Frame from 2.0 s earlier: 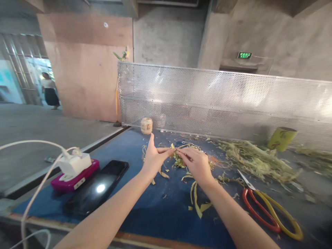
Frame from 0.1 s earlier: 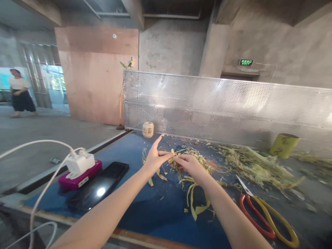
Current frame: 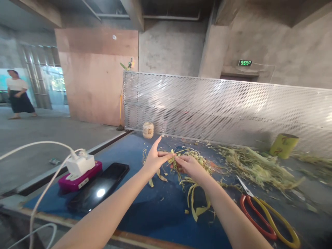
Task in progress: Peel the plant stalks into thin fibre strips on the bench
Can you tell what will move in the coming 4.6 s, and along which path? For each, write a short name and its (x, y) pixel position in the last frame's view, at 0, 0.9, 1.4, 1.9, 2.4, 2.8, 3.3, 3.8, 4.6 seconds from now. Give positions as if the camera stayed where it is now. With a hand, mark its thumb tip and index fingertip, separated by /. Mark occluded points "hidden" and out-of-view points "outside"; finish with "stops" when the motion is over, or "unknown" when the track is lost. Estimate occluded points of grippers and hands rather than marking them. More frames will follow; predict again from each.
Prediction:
pale green leafy plant stalk: (173, 156) (154, 138) (149, 138) (147, 137) (148, 138) (144, 137) (143, 137) (143, 136) (152, 143)
left hand: (174, 153)/(161, 137) (153, 135)/(135, 117) (148, 138)/(131, 120) (147, 138)/(128, 120) (148, 138)/(129, 122) (141, 134)/(128, 123) (140, 133)/(127, 125) (139, 132)/(129, 125) (150, 139)/(145, 127)
right hand: (174, 157)/(171, 163) (164, 169)/(161, 164) (154, 163)/(152, 163) (163, 166)/(160, 160) (162, 165)/(160, 166) (162, 153)/(162, 155) (170, 155)/(168, 161) (188, 166)/(188, 172) (165, 172)/(164, 170)

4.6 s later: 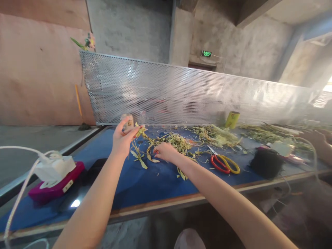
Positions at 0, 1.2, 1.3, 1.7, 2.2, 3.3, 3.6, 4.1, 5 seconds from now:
pale green leafy plant stalk: (140, 131) (148, 139) (149, 139) (155, 143) (152, 141) (148, 143) (153, 142) (156, 140) (160, 139)
left hand: (138, 127)/(129, 117) (148, 135)/(136, 118) (150, 136)/(141, 120) (155, 143)/(146, 122) (152, 139)/(142, 124) (151, 142)/(143, 133) (154, 141)/(146, 129) (157, 140)/(150, 127) (157, 140)/(146, 121)
right hand: (155, 156)/(153, 155) (162, 107)/(161, 106) (170, 115)/(166, 114) (158, 140)/(148, 141) (159, 134)/(154, 135) (150, 152)/(149, 153) (157, 141)/(156, 137) (155, 144)/(154, 146) (161, 140)/(159, 143)

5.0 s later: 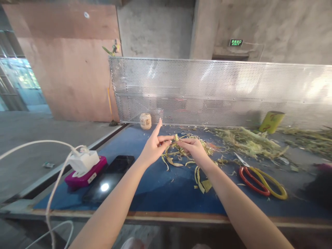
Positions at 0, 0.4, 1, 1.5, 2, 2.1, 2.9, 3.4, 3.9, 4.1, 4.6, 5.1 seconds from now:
pale green leafy plant stalk: (176, 141) (177, 141) (178, 141) (175, 148) (176, 149) (173, 146) (172, 148) (170, 145) (170, 145) (170, 144) (174, 143) (175, 144)
left hand: (173, 142)/(162, 121) (170, 140)/(158, 120) (171, 143)/(173, 129) (175, 146)/(176, 131) (175, 143)/(170, 125) (172, 139)/(164, 121) (172, 147)/(168, 135) (174, 147)/(169, 132) (169, 148)/(168, 129) (168, 148)/(170, 128) (171, 146)/(173, 130) (170, 146)/(173, 132)
right hand: (177, 143)/(175, 145) (178, 143)/(183, 150) (181, 140)/(180, 145) (174, 150)/(173, 155) (174, 150)/(174, 155) (174, 149)/(174, 154) (175, 151)/(176, 153) (174, 147)/(172, 145) (174, 149)/(169, 150) (174, 150)/(168, 151) (178, 142)/(178, 141) (176, 146)/(175, 141)

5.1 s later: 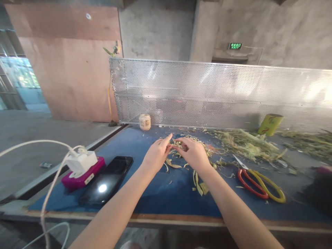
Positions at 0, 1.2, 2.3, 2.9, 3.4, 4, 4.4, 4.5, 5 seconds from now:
left hand: (169, 147)/(172, 134) (168, 146)/(168, 138) (170, 145)/(171, 137) (170, 146)/(171, 137) (170, 145)/(172, 135) (172, 146)/(169, 125) (169, 143)/(167, 125) (170, 144)/(169, 127) (174, 147)/(172, 128)
right hand: (175, 147)/(174, 142) (170, 155)/(167, 157) (175, 147)/(174, 148) (175, 146)/(176, 148) (176, 143)/(175, 145) (177, 142)/(176, 146) (175, 149)/(176, 145) stops

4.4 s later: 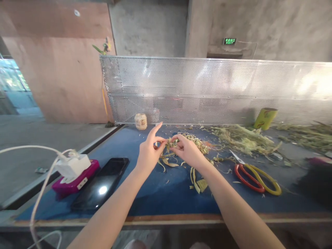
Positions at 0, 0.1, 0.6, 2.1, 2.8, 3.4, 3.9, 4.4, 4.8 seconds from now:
pale green leafy plant stalk: (169, 144) (169, 144) (172, 148) (172, 142) (178, 140) (177, 143) (175, 142) (171, 146) (170, 142)
left hand: (165, 142)/(161, 124) (165, 143)/(163, 126) (169, 146)/(167, 127) (177, 149)/(157, 131) (174, 145)/(160, 123) (177, 155)/(170, 136) (171, 148)/(162, 135) (176, 153)/(165, 129) (170, 145)/(162, 128)
right hand: (171, 147)/(171, 144) (172, 147)/(171, 145) (172, 147)/(170, 145) (174, 142)/(178, 142) (181, 135)/(184, 137) (180, 136)/(182, 136) (179, 137)/(181, 138) (173, 144)/(174, 144) (177, 140)/(175, 133)

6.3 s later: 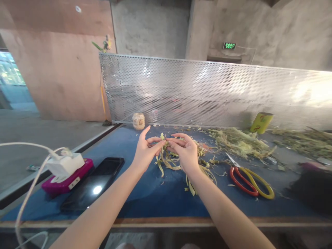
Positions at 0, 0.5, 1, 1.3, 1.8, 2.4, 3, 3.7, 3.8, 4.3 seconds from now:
pale green leafy plant stalk: (164, 142) (165, 145) (168, 145) (166, 145) (164, 146) (161, 148) (167, 159) (165, 167) (162, 165) (166, 163)
left hand: (166, 142)/(150, 125) (169, 146)/(158, 128) (166, 151)/(166, 134) (161, 140)/(161, 131) (156, 138)/(153, 128) (162, 140)/(150, 131) (161, 142)/(156, 122) (163, 143)/(158, 124) (159, 140)/(150, 119) (165, 151)/(164, 128)
right hand: (171, 141)/(173, 137) (170, 143)/(166, 142) (173, 141)/(172, 143) (176, 137)/(177, 141) (174, 144)/(175, 149) (169, 149)/(166, 151) (167, 149)/(163, 151) (161, 155)/(162, 161) (163, 152)/(162, 157) (168, 147)/(166, 152)

